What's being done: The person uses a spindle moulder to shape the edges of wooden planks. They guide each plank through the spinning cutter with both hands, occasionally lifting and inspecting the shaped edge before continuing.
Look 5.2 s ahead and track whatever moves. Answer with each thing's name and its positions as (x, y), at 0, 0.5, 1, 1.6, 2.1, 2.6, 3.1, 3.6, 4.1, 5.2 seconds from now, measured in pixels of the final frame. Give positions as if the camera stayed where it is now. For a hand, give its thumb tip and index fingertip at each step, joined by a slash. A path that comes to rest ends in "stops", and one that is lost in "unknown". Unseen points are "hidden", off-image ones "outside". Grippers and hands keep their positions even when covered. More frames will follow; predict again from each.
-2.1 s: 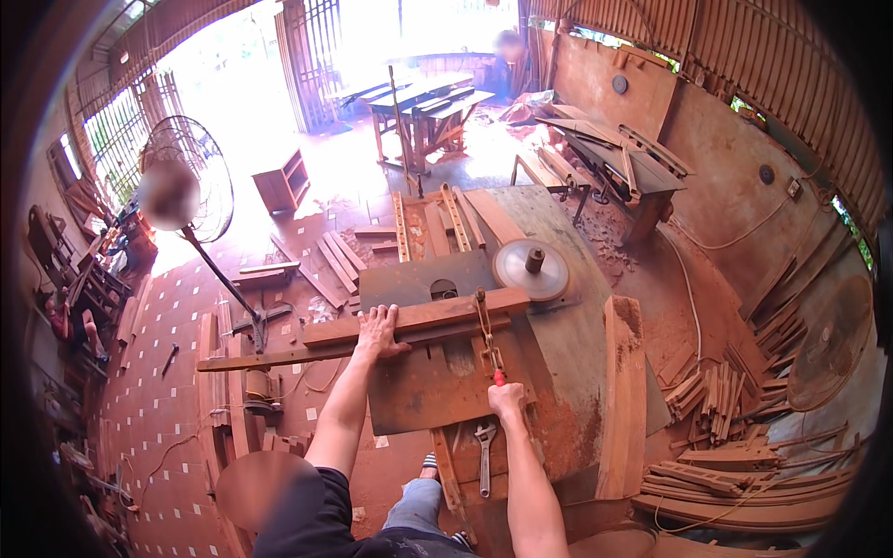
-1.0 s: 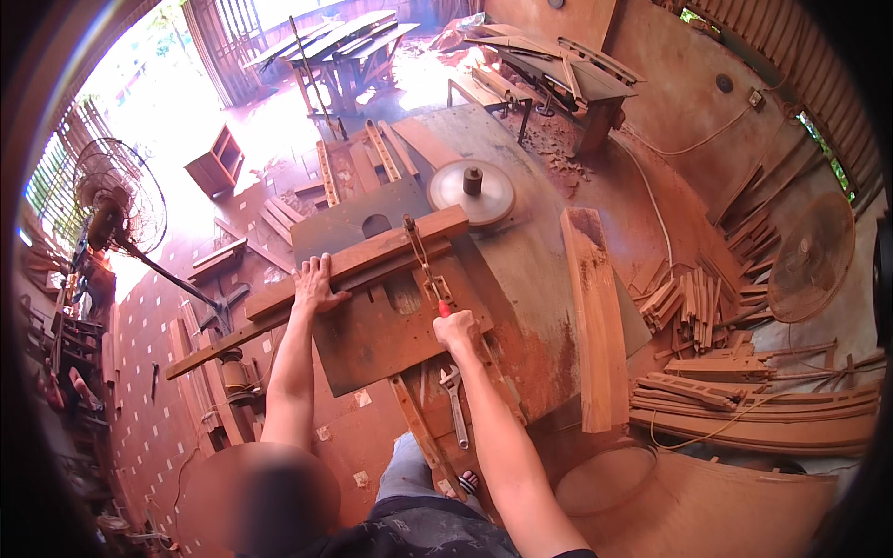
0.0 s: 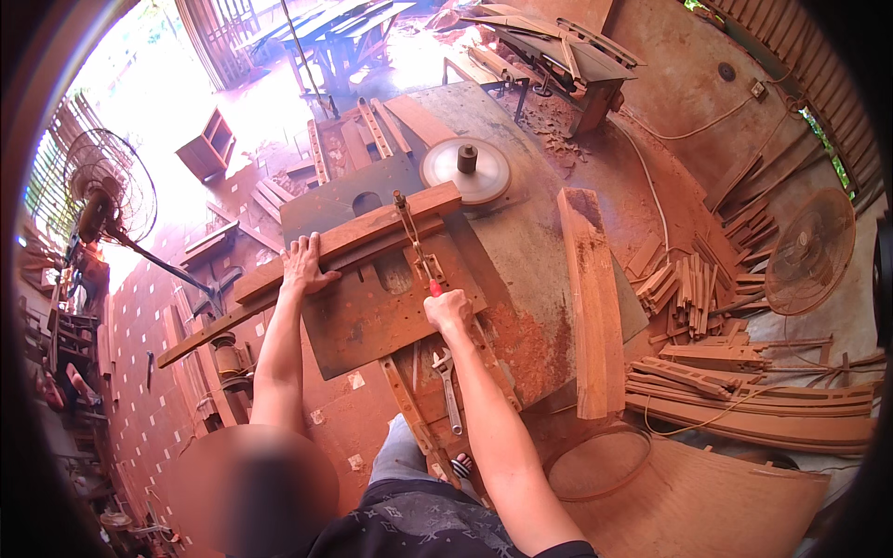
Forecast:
wooden plank with slotted end: (346, 236) (345, 234) (346, 234) (345, 232) (344, 230) (344, 229) (342, 224) (339, 212) (345, 231) (305, 294)
sliding metal carriage with long fence: (381, 269) (381, 268) (382, 267) (381, 266) (380, 263) (379, 260) (377, 255) (372, 241) (380, 266) (383, 312)
toggle clamp with red handle: (426, 264) (424, 263) (425, 262) (423, 261) (422, 257) (420, 255) (419, 249) (412, 235) (424, 258) (463, 316)
left hand: (337, 277)/(315, 232) (336, 277)/(314, 232) (336, 276)/(314, 230) (335, 275)/(314, 229) (333, 272)/(313, 226) (333, 270)/(313, 225) (332, 265)/(312, 220) (327, 250)/(309, 208) (334, 271)/(314, 227) (318, 306)/(296, 289)
right hand: (434, 298)/(444, 307) (433, 293)/(441, 306) (433, 293)/(442, 305) (431, 292)/(440, 302) (430, 290)/(439, 300) (429, 288)/(438, 297) (427, 282)/(435, 291) (419, 267)/(428, 275) (435, 294)/(442, 302) (477, 340)/(481, 347)

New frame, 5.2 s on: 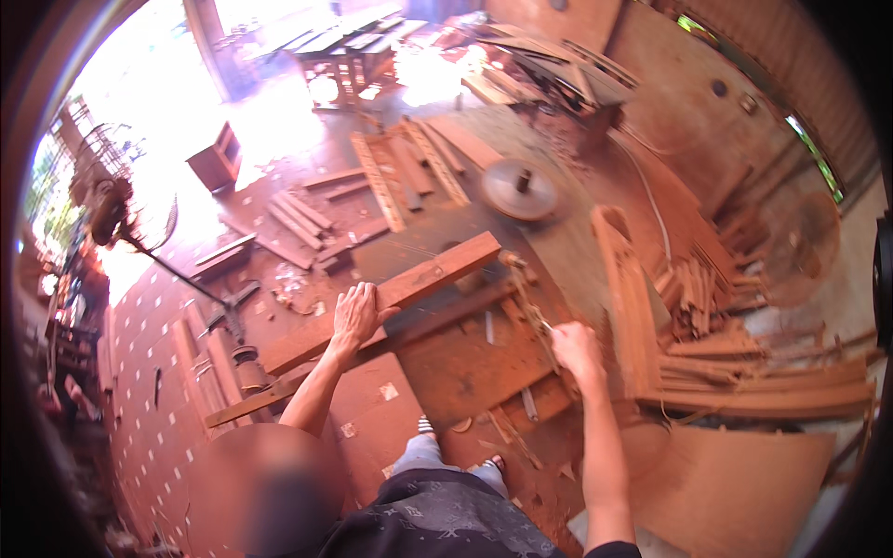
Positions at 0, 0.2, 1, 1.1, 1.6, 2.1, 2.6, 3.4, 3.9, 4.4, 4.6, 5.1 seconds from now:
wooden plank with slotted end: (382, 299) (337, 310) (398, 425) (396, 434) (355, 495) (293, 546) outside outside outside outside stops
left hand: (397, 310)/(371, 295) (338, 322)/(313, 317) (394, 491)/(394, 479) (394, 502)/(393, 487) (357, 542)/(360, 530) outside outside outside outside outside outside outside
right hand: (554, 331)/(554, 338) (549, 319)/(554, 311) (397, 401)/(390, 361) (389, 415)/(381, 371) (307, 463)/(297, 432) (244, 546)/(250, 543) outside outside outside (342, 552)/(339, 546) (354, 533)/(356, 523) (380, 504)/(385, 499)

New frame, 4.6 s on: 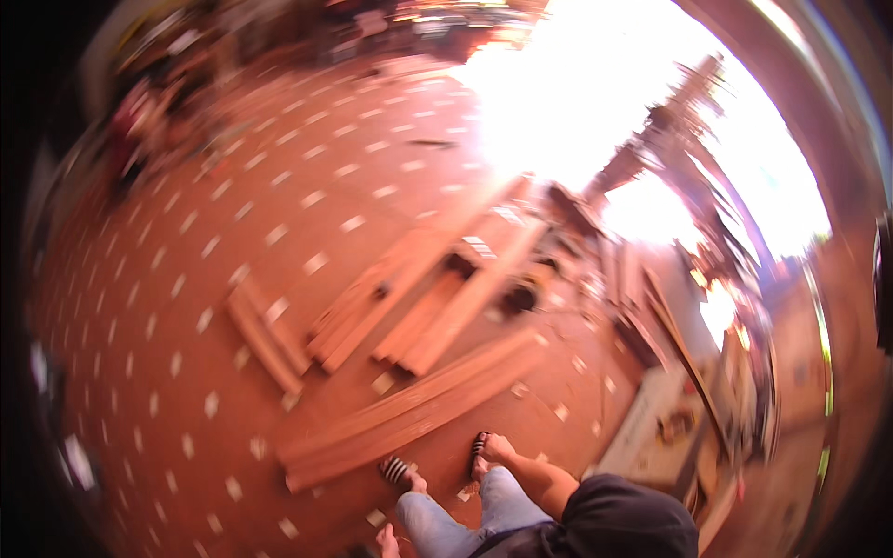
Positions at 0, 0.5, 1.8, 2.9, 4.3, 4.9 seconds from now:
curved wooden plank with chalk X: (711, 523) (711, 523) (711, 523) (712, 526) outside (722, 547)
left hand: (389, 520)/(392, 521) (426, 466)/(411, 477) (829, 428)/(822, 448) (741, 541)/(733, 548) (718, 529)/(712, 552) (736, 518)/(727, 538)
right hand: (480, 449)/(486, 445) (567, 468)/(563, 468) (587, 522)/(582, 522) (677, 557)/(669, 556) outside outside

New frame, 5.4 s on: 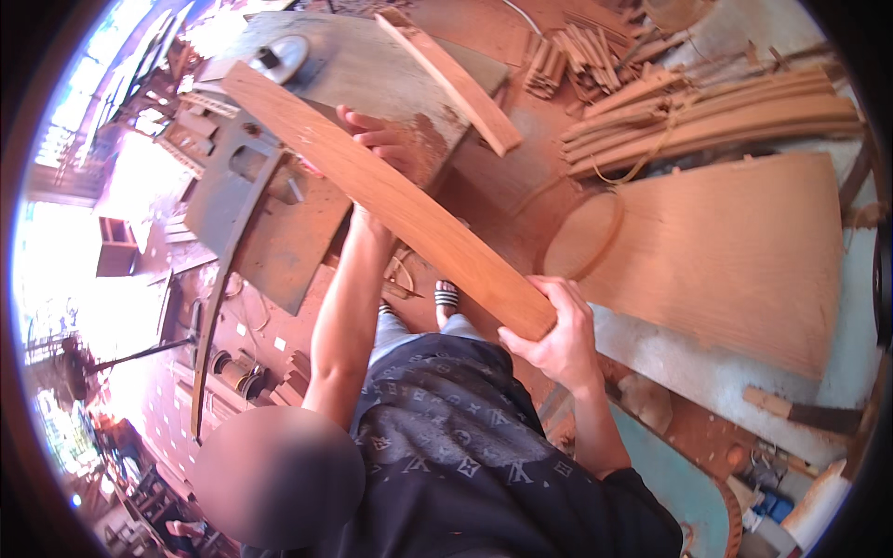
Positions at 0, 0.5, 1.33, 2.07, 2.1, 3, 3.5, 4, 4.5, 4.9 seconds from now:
curved wooden plank with chalk X: (388, 195) (347, 177) (446, 141) (453, 143) (449, 144) (460, 156) (446, 185) (386, 169) (329, 175) (324, 176)
left hand: (346, 116)/(349, 118) (303, 161)/(336, 120) (394, 141)/(468, 140) (414, 141)/(475, 127) (408, 141)/(469, 126) (403, 152)/(463, 152) (419, 130)/(443, 136) (285, 138)/(339, 103) (253, 182)/(303, 137) (264, 186)/(316, 148)
right hand: (510, 328)/(534, 282) (492, 327)/(513, 291) (485, 249)/(427, 179) (493, 220)/(453, 131) (488, 222)/(456, 131) (484, 259)/(493, 235) (496, 255)/(488, 227) (537, 296)/(540, 248) (528, 295)/(538, 242) (530, 285)/(532, 253)

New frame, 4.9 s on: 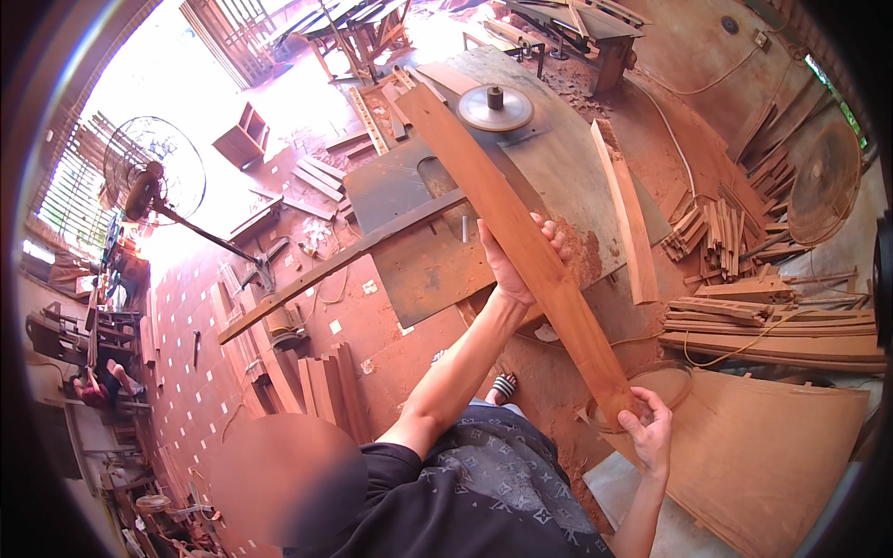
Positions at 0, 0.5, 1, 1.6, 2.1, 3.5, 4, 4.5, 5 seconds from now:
curved wooden plank with chalk X: (526, 248) (540, 271) (497, 266) (406, 286) (362, 277) (348, 275) (313, 244) (282, 203) (365, 197)
left hand: (475, 222)/(536, 224) (439, 185)/(494, 181) (407, 223)/(461, 209) (314, 246)/(351, 233) (289, 253)/(317, 233) (285, 251)/(312, 234) (246, 228)/(270, 197) (255, 197)/(291, 195) (365, 203)/(350, 204)
right hand: (620, 415)/(628, 391) (625, 408)/(647, 375) (605, 402)/(638, 370) (515, 374)/(560, 324) (455, 346)/(494, 293) (424, 328)/(460, 286) (445, 346)/(466, 304) (459, 308)/(471, 288) (502, 239)/(518, 224)

